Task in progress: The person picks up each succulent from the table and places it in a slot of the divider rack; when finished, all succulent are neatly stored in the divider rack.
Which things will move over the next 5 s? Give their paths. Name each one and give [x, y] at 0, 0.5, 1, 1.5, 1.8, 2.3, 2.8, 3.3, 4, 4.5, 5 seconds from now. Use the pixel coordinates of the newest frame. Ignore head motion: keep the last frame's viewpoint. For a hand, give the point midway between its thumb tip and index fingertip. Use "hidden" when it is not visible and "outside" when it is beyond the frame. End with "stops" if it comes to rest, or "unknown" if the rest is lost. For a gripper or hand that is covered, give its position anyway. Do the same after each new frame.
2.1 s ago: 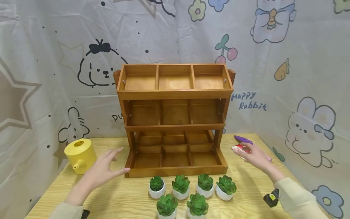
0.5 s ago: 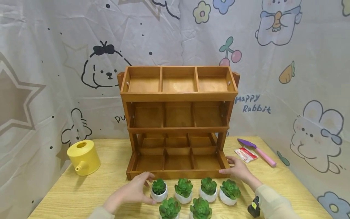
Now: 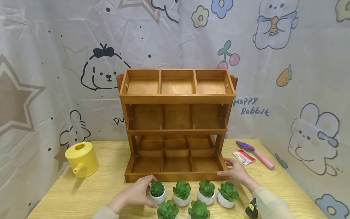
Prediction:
small dark green succulent in white pot: [157, 192] [158, 192] [157, 192] [156, 190] [153, 177] [150, 164] stops
left hand: [158, 193] [161, 191] [161, 192] [159, 189] [156, 176] [151, 162] [150, 161] [150, 162] stops

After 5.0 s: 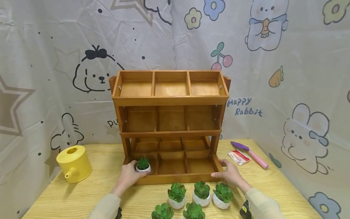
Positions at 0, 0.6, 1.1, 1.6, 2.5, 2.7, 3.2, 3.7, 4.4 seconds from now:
left hand: [145, 167] [145, 168] [144, 168] [145, 168] [145, 164] [145, 161] [158, 185] [163, 208] [165, 211]

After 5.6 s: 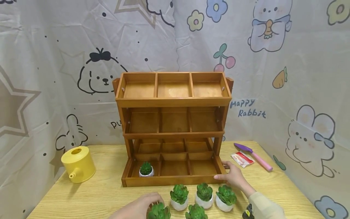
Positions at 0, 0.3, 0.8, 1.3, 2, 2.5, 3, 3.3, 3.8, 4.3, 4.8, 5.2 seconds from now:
leafy green succulent in white pot: [159, 212] [158, 207] [155, 190] [161, 175] [169, 165] [175, 163] [176, 165] stops
left hand: [163, 212] [161, 204] [159, 188] [163, 174] [170, 164] [176, 162] [176, 164] stops

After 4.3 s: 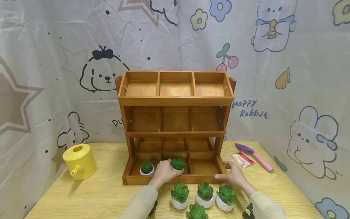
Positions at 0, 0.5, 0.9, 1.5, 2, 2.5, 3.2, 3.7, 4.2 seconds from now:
left hand: [178, 166] [177, 166] [176, 165] [176, 164] [180, 169] [181, 191] [181, 194] stops

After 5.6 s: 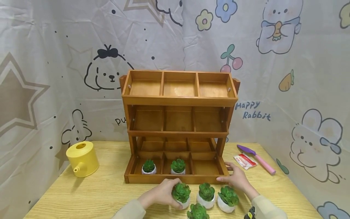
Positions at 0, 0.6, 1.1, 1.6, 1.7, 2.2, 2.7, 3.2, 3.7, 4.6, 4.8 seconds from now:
leafy green succulent in white pot: [182, 195] [182, 189] [183, 185] [188, 179] [190, 178] [198, 171] [203, 168] [205, 166] [209, 165] stops
left hand: [183, 195] [184, 189] [185, 183] [190, 177] [192, 176] [199, 169] [203, 167] [205, 165] [209, 164] stops

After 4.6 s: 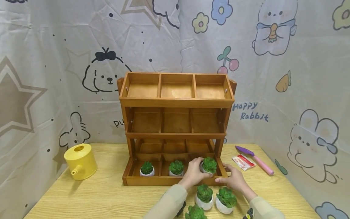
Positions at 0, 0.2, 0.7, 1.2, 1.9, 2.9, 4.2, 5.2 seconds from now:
left hand: [208, 166] [208, 166] [206, 166] [206, 167] [206, 166] [206, 167] [202, 184] [203, 193]

